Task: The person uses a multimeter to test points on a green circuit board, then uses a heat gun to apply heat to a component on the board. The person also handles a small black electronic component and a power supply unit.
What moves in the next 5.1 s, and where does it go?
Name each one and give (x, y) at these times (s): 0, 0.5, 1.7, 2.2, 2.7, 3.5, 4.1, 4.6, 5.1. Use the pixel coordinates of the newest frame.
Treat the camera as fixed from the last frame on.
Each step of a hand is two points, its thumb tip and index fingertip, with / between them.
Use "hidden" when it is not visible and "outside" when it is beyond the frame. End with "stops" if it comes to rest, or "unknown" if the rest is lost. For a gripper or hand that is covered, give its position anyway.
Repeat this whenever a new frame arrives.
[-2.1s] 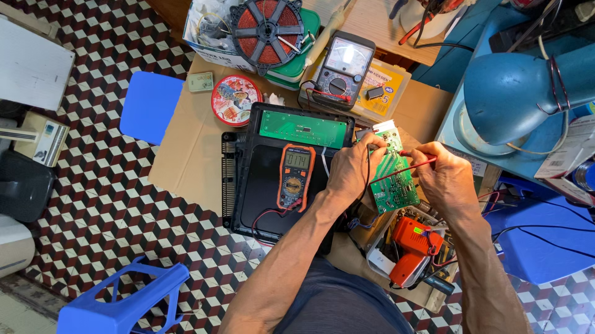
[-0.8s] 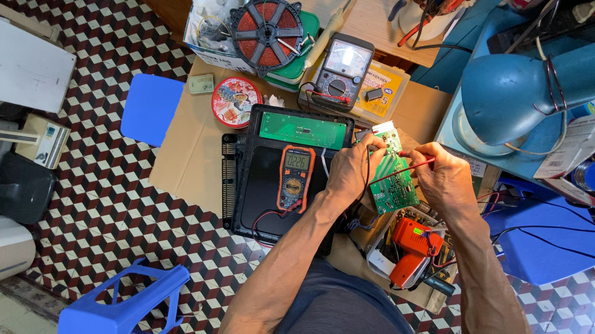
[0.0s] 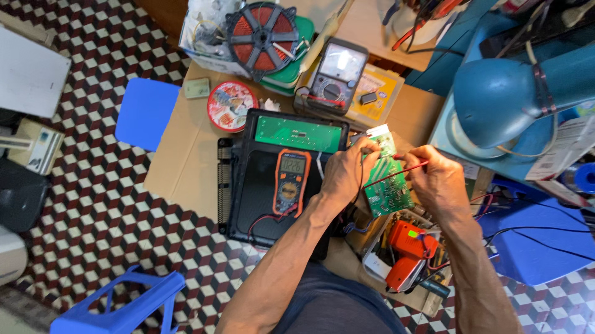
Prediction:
red multimeter probe: (409, 160) (410, 149) (403, 155) (403, 155) (404, 157) (327, 213) (314, 235) (319, 240) (328, 281)
black multimeter probe: (364, 151) (355, 139) (358, 144) (359, 143) (353, 144) (328, 248) (321, 268) (345, 271) (352, 288)
left hand: (375, 155)/(371, 151) (370, 143)/(367, 136) (370, 146)/(366, 141) (373, 147)/(368, 142) (371, 145)/(369, 141) (345, 253)/(344, 256) (316, 254)/(349, 252) (326, 248)/(370, 247) (339, 305)/(308, 333)
right hand: (408, 157)/(408, 160) (410, 145)/(407, 150) (403, 153)/(403, 155) (404, 153)/(402, 154) (404, 154)/(403, 154) (339, 240)/(335, 210) (345, 278)/(329, 247) (351, 277)/(359, 264) (350, 304)/(334, 262)

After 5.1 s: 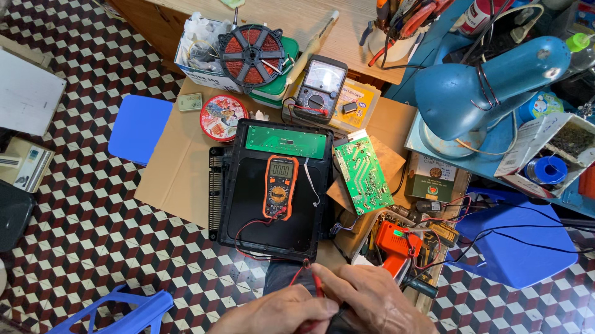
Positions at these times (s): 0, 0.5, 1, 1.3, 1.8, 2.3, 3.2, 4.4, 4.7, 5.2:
red multimeter probe: (318, 284) (331, 262) (329, 244) (326, 187) (332, 182) (334, 183) (330, 183) (336, 183) stops
black multimeter probe: (341, 288) (348, 305) (355, 280) (409, 256) (415, 190) (401, 193) (387, 179) (383, 178) stops
left hand: (329, 306)/outside (303, 243)/(310, 272) (342, 241)/(339, 224) (335, 188)/(333, 182) (346, 181)/(343, 178) (346, 182)/(343, 178) (344, 182)/(341, 179) (347, 182)/(343, 178) stops
right hand: (341, 309)/(323, 265) (342, 294)/(326, 266) (352, 275)/(341, 243) (395, 236)/(403, 213) (409, 194)/(412, 190) (398, 197)/(402, 188) (383, 178)/(388, 175) (375, 175)/(381, 174) stops

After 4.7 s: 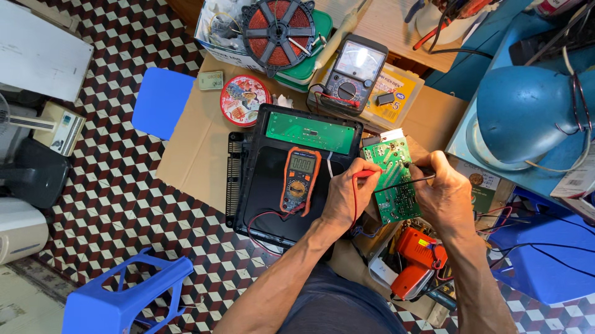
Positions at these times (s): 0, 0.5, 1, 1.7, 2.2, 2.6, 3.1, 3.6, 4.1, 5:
red multimeter probe: (365, 173) (367, 175) (289, 195) (284, 191) (311, 185) (332, 170) (339, 161) (348, 162) stops
black multimeter probe: (420, 170) (419, 170) (389, 254) (366, 252) (427, 202) (419, 175) (424, 173) (428, 176) (419, 170) (418, 170)
left hand: (379, 174)/(375, 170) (381, 176)/(376, 173) (288, 197)/(293, 186) (300, 189)/(293, 186) (325, 175)/(327, 163) (337, 156)/(346, 157) (351, 166)/(355, 158) (362, 162)/(359, 159) stops
right hand: (410, 166)/(420, 164) (410, 166)/(420, 165) (376, 247)/(383, 238) (360, 257)/(364, 248) (420, 204)/(423, 196) (413, 176)/(416, 169) (419, 170)/(423, 167) (424, 174)/(426, 171) (414, 169)/(418, 165) (413, 168)/(418, 165)

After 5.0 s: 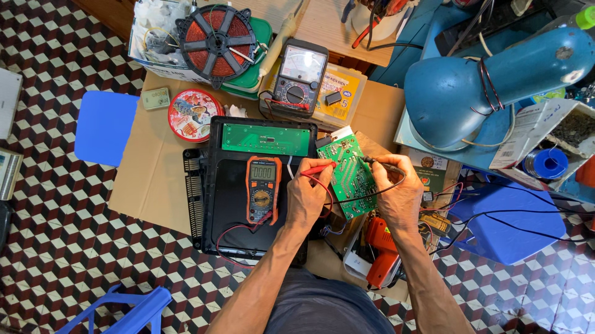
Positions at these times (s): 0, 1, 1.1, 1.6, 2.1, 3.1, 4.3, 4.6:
red multimeter probe: (317, 169) (318, 170) (318, 170) (314, 169) (283, 166) (309, 173) (316, 174) (316, 174)
black multimeter probe: (381, 164) (378, 162) (377, 161) (377, 161) (364, 134) (387, 161) (381, 166) (381, 167)
left hand: (329, 168)/(327, 164) (331, 170)/(327, 166) (330, 171)/(327, 166) (327, 168)/(325, 163) (296, 160)/(296, 157) (323, 172)/(321, 166) (330, 172)/(328, 166) (330, 172)/(328, 166)
right hand: (376, 163)/(380, 160) (372, 160)/(376, 156) (370, 159)/(375, 156) (372, 159)/(377, 154) (357, 135)/(361, 127) (381, 160)/(386, 153) (376, 166)/(381, 162) (376, 165)/(381, 161)

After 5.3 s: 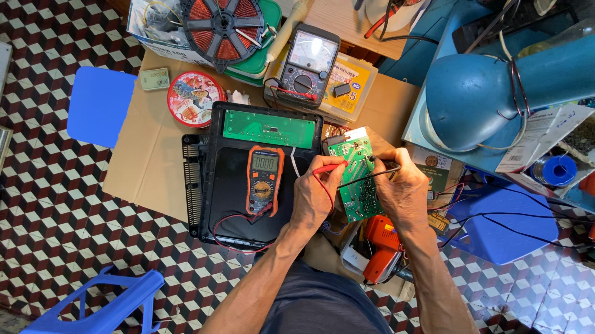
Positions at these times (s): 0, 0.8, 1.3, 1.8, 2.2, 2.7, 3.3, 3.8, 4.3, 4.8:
red multimeter probe: (328, 168) (335, 168) (337, 166) (345, 163) (346, 164) (346, 164) (347, 160) (345, 157) (348, 152) (349, 149)
black multimeter probe: (384, 163) (384, 164) (386, 166) (387, 163) (387, 163) (387, 163) (390, 163) (391, 160) (394, 158) (392, 154)
left hand: (343, 168)/(339, 161) (348, 170)/(344, 163) (350, 167)/(344, 164) (355, 166)/(350, 161) (355, 166)/(351, 160) (355, 166)/(351, 161) (358, 165)/(352, 158) (357, 162)/(351, 156) (356, 157)/(353, 150) (355, 155)/(355, 147)

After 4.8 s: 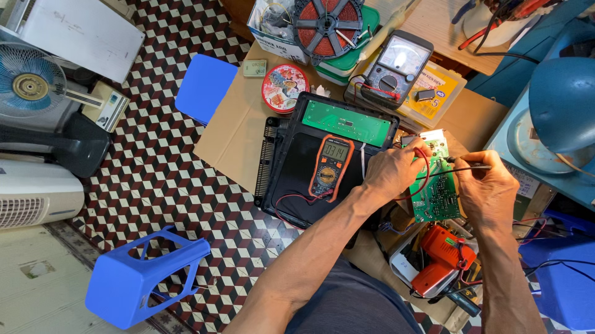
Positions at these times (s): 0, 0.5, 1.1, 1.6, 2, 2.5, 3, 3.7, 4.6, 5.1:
red multimeter probe: (419, 152) (424, 156) (423, 152) (419, 151) (419, 153) (432, 156) (433, 156) (434, 155) (421, 150) (383, 174)
black multimeter probe: (465, 163) (469, 168) (465, 167) (465, 170) (466, 171) (471, 172) (475, 173) (475, 172) (493, 212) (467, 242)
left hand: (425, 158)/(426, 151) (430, 163)/(428, 154) (429, 159)/(429, 152) (428, 160)/(425, 153) (428, 162)/(424, 154) (437, 163)/(437, 156) (439, 164)/(438, 156) (441, 163)/(440, 155) (433, 158)/(431, 152) (396, 180)/(394, 173)
right hand: (458, 160)/(464, 160) (462, 163)/(467, 163) (459, 162)/(463, 163) (458, 165)/(464, 167) (458, 166)/(463, 168) (465, 167)/(472, 169) (466, 168)/(472, 170) (467, 168)/(472, 169) (488, 209)/(494, 203) (459, 241)/(471, 231)

